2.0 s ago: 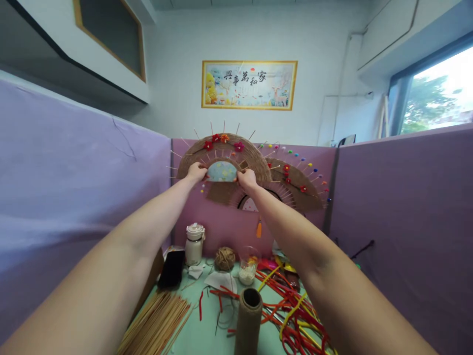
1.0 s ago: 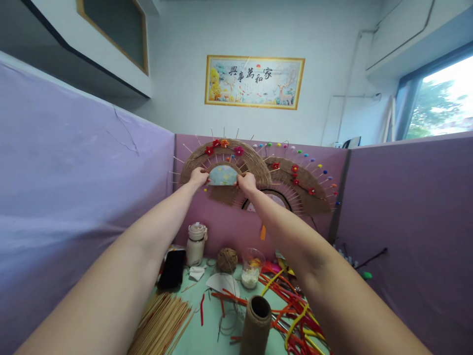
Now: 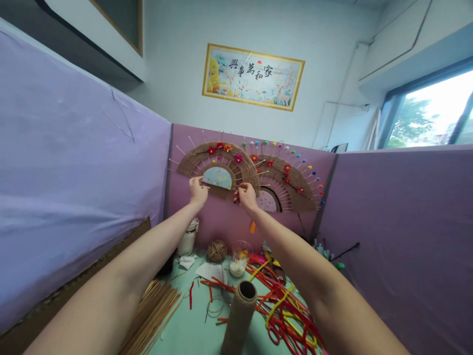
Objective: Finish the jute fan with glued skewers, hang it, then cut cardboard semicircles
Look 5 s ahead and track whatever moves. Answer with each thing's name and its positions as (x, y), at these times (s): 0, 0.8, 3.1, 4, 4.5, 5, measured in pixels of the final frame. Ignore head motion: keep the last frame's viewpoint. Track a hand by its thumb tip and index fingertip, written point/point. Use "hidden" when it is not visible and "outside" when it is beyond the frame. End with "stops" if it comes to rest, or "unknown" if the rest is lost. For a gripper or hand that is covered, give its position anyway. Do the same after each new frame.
tall spool of jute twine: (240, 318) (240, 318) hidden (222, 234) (212, 227) (212, 232)
left hand: (204, 188)/(204, 177) (182, 315)/(183, 309) unknown
right hand: (236, 185)/(238, 184) (311, 331)/(306, 320) outside outside outside outside

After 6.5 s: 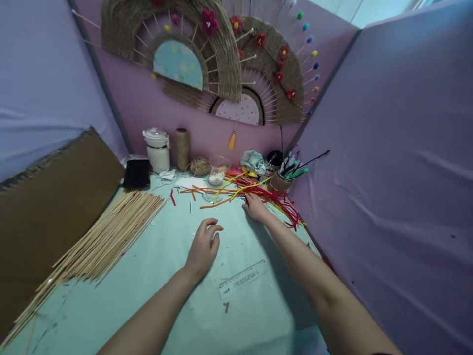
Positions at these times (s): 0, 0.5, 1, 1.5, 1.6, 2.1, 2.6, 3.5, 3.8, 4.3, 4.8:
clear plastic ruler: (242, 279) (242, 279) (242, 279) (242, 279) (241, 279) (247, 220) hidden hidden hidden (236, 195) (236, 195)
small triangular cardboard scrap: (286, 242) (286, 242) (286, 242) (286, 242) (286, 242) (286, 242) (286, 242) (286, 242) (280, 236) (290, 227) hidden
left hand: (216, 233)/(223, 230) (217, 236)/(225, 233) (216, 237)/(225, 233) (211, 232)/(219, 229) (212, 233)/(220, 230) (208, 227)/(214, 224) (199, 217)/(202, 212) outside outside/(323, 345) (289, 303)/(294, 307) (285, 299)/(291, 304)
right hand: (242, 204)/(242, 196) (227, 201)/(228, 195) (190, 194)/(190, 188) (257, 259)/(251, 249) (259, 272)/(251, 262) (262, 224)/(258, 220) (196, 342)/(202, 289) (304, 261)/(300, 254) (278, 240)/(281, 234) (295, 231)/(288, 228) outside

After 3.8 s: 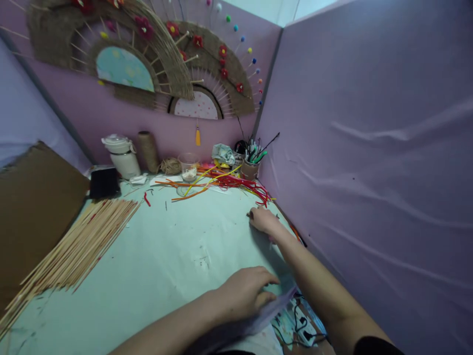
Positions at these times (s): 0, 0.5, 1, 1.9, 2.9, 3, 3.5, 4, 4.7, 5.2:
small triangular cardboard scrap: (251, 214) (257, 205) hidden hidden hidden hidden hidden hidden hidden hidden
left hand: (275, 297)/(281, 283) (257, 263)/(263, 265) (254, 260)/(261, 264) (254, 261)/(260, 265) (253, 265)/(260, 266) (253, 265)/(260, 266) (258, 272)/(265, 270) (254, 290)/(261, 292) unknown
right hand: (249, 218)/(252, 212) (260, 206)/(255, 206) (298, 310)/(283, 296) (250, 186)/(253, 181) (244, 192)/(246, 189) (242, 189)/(244, 187) (191, 156)/(186, 155) (192, 201)/(195, 211) (188, 222)/(189, 228) (188, 223)/(190, 229)

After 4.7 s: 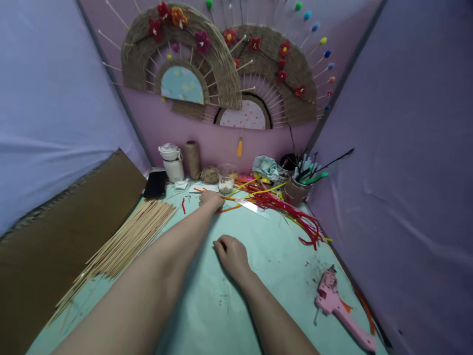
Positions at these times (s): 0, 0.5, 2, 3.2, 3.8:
clear plastic protractor: hidden hidden (215, 253) (217, 250) (271, 236)
long corrugated cardboard strip: hidden hidden outside (4, 277) (105, 249)
right hand: (216, 242)/(216, 249) (216, 243)/(217, 251) (212, 247)/(215, 248) (215, 244)/(217, 245) (274, 226)/(271, 226)

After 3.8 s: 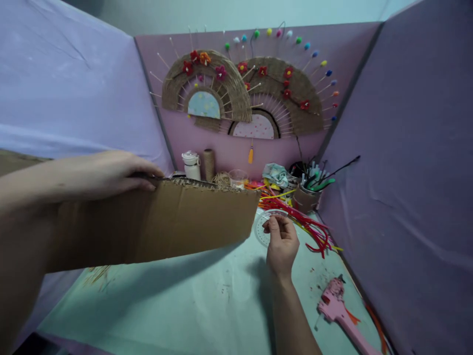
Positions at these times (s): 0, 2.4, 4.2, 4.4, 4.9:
long corrugated cardboard strip: (140, 222) hidden hidden hidden (221, 241)
left hand: (158, 188)/(159, 183) (247, 172)/(238, 164) (247, 181)/(237, 174) (238, 177)/(238, 180) (207, 229)/(218, 206)

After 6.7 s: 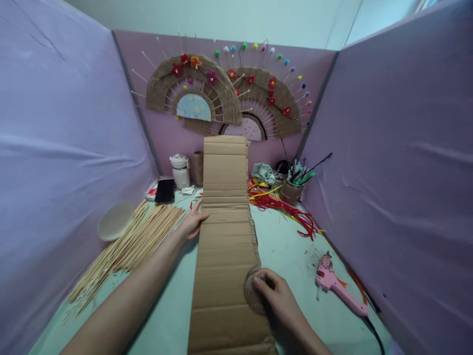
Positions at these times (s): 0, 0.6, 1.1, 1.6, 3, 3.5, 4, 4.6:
clear plastic protractor: (256, 290) (261, 271) (252, 273) (250, 273) (236, 276) (231, 277) (227, 277) (226, 278)
long corrugated cardboard strip: (225, 232) (233, 206) (231, 209) (227, 204) stops
left hand: (213, 212)/(207, 195) (220, 202)/(214, 185) (219, 206)/(216, 192) (217, 216)/(217, 202) (230, 274)/(236, 248) (229, 276)/(235, 247) (226, 278)/(235, 247) (218, 273)/(224, 252)
right hand: (253, 275)/(256, 284) (261, 260)/(260, 265) (253, 260)/(253, 265) (254, 258)/(251, 263) (242, 282)/(244, 266) (234, 283)/(230, 267) (229, 286)/(227, 271) (228, 285)/(228, 272)

